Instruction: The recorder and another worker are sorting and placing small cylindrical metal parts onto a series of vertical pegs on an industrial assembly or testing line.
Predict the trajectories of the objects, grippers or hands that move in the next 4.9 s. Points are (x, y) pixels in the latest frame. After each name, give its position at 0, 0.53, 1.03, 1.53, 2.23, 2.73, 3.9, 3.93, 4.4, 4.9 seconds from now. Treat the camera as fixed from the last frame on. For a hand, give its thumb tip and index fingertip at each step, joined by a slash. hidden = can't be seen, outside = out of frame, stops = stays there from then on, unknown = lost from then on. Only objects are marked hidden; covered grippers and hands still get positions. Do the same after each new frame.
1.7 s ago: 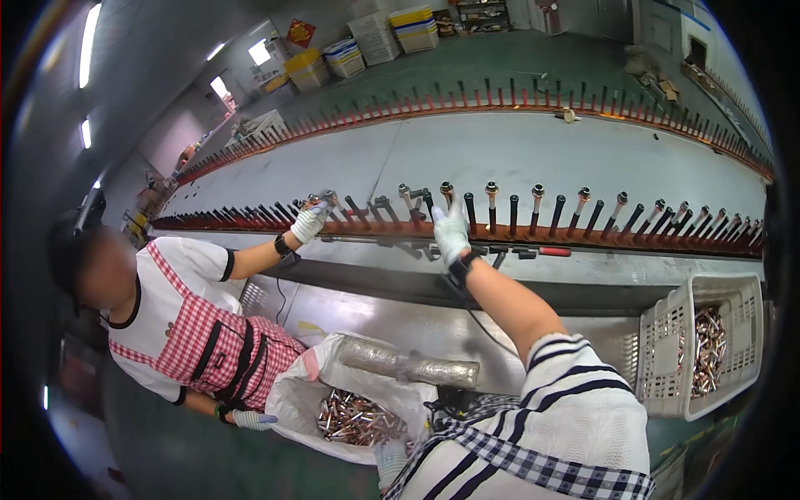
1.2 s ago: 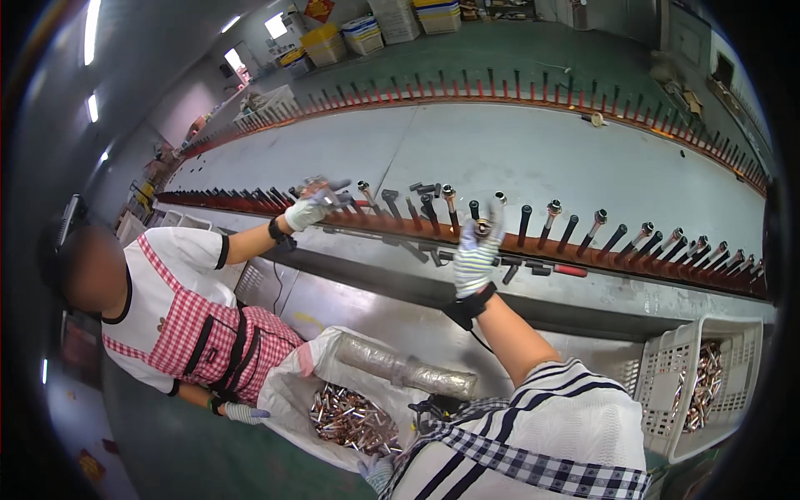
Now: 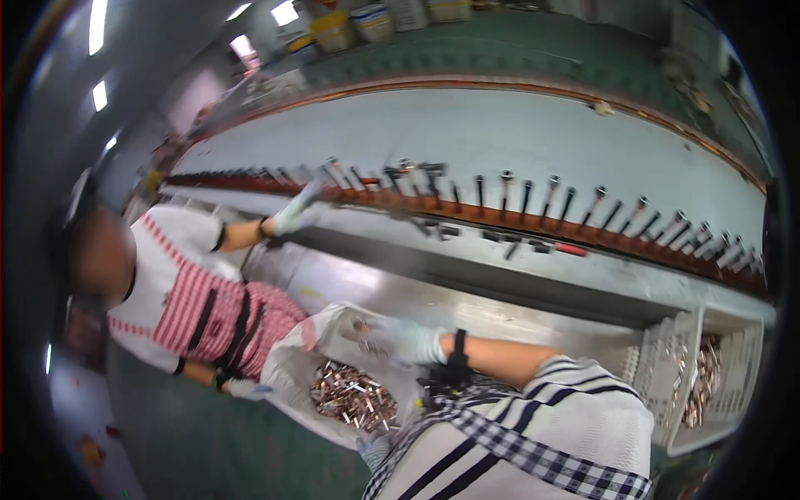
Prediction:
bunch of copper-colored metal tubes: hidden (500, 162) (451, 189) (469, 163) (481, 189) (368, 335) hidden hidden hidden hidden
bunch of copper-colored metal tubes: hidden hidden hidden hidden hidden hidden (496, 162) (498, 156) (531, 186) (396, 350)
right hand: (394, 340)/(373, 322) (494, 165)/(502, 149) (441, 193)/(447, 173) (454, 171)/(460, 155) (473, 192)/(478, 178) (368, 359)/(346, 339) (485, 165)/(495, 149) (482, 157)/(492, 141) (524, 183)/(532, 171) (415, 356)/(406, 325)

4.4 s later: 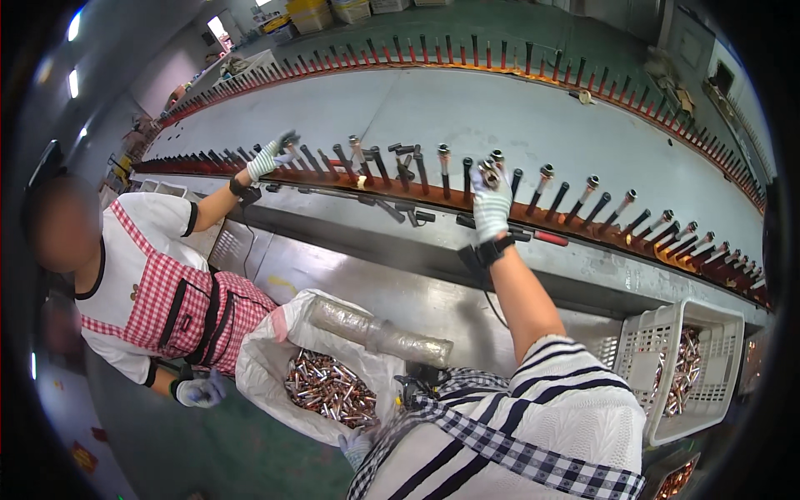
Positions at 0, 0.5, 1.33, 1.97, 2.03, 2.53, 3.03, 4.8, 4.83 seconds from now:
bunch of copper-colored metal tubes: (489, 172) (358, 347) hidden hidden hidden hidden hidden hidden hidden
bunch of copper-colored metal tubes: hidden hidden (530, 189) (362, 343) hidden hidden hidden hidden hidden
left hand: (360, 438)/(365, 431) (371, 437)/(373, 433) (372, 440)/(364, 431) (390, 435)/(384, 431) (391, 436)/(385, 431) (381, 436)/(376, 431) (367, 438)/(371, 431) (375, 434)/(376, 430) (377, 437)/(376, 432)
right hand: (482, 169)/(490, 157) (377, 352)/(365, 320) (518, 187)/(535, 174) (369, 339)/(356, 320) (374, 371)/(358, 353) (413, 275)/(418, 246) (386, 133)/(393, 116) (436, 250)/(443, 223) (450, 222)/(464, 197)

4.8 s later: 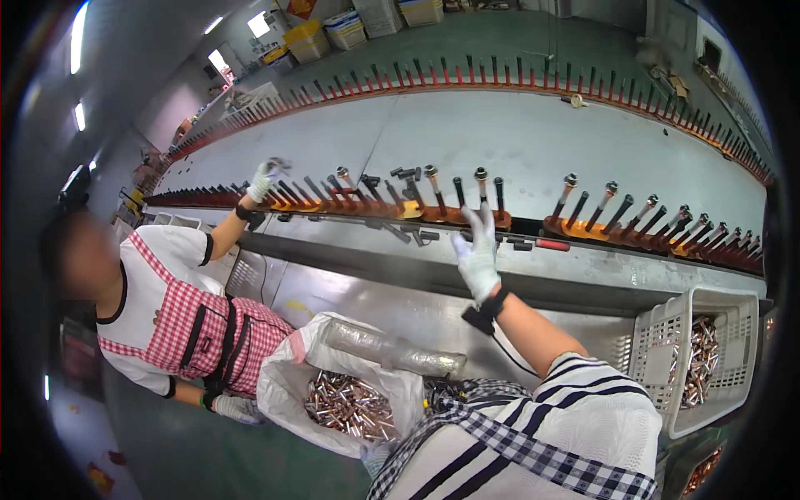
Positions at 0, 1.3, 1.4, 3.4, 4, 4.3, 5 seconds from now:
bunch of copper-colored metal tubes: (481, 181) (362, 347) hidden hidden hidden hidden hidden
bunch of copper-colored metal tubes: hidden hidden hidden hidden (518, 167) (546, 182) (389, 347)
right hand: (456, 235)/(467, 210) (390, 366)/(374, 353) (411, 331)/(405, 304) (400, 362)/(380, 343) (510, 171)/(514, 159) (535, 188)/(548, 169) (405, 343)/(389, 320)

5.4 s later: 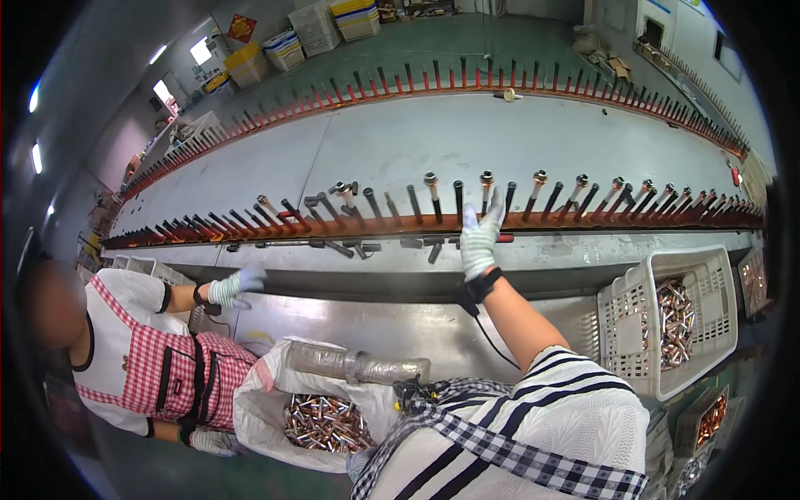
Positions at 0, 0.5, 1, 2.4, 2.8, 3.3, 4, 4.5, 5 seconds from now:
bunch of copper-colored metal tubes: (486, 185) (516, 183) (473, 161) hidden hidden hidden hidden hidden hidden
bunch of copper-colored metal tubes: hidden hidden hidden (353, 190) (341, 192) (331, 199) (374, 205) (411, 209) (442, 195)
right hand: (466, 207)/(491, 188) (500, 178)/(511, 166) (462, 168)/(463, 154) (628, 259)/(631, 230) (628, 270)/(629, 248) (644, 301)/(656, 270) (642, 283)/(649, 266) (637, 277)/(645, 264) (637, 276)/(645, 264)

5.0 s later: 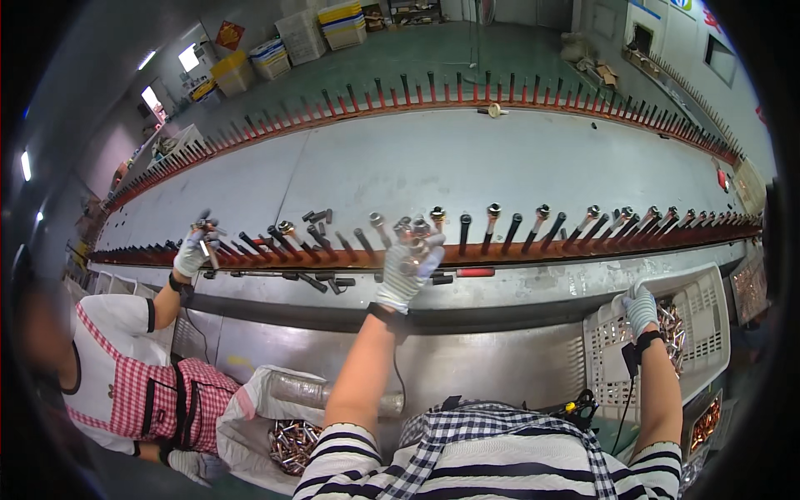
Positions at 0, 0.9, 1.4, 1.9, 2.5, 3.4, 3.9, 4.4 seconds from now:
bunch of copper-colored metal tubes: (414, 235) (416, 219) (306, 402) hidden hidden hidden hidden hidden
bunch of copper-colored metal tubes: hidden hidden hidden hidden (331, 197) (431, 227) (459, 231) (490, 233)
left hand: (435, 246)/(433, 237) (445, 230)/(441, 217) (330, 391)/(321, 384) (326, 379)/(318, 366) (357, 189)/(358, 188) (447, 235)/(441, 220) (477, 238)/(475, 228) (512, 244)/(512, 235)

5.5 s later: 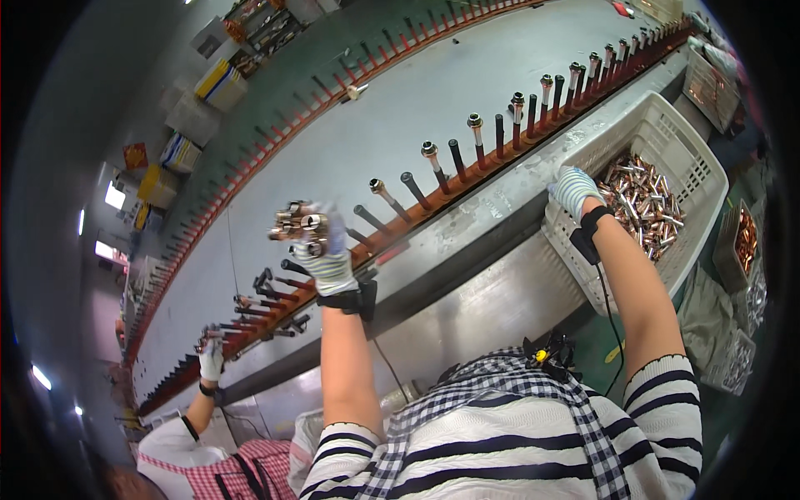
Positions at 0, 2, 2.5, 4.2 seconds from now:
bunch of copper-colored metal tubes: hidden (296, 264) (322, 250) (408, 192)
left hand: (305, 225)/(301, 207) (305, 255)/(306, 254) (338, 246)/(332, 237) (438, 204)/(433, 195)

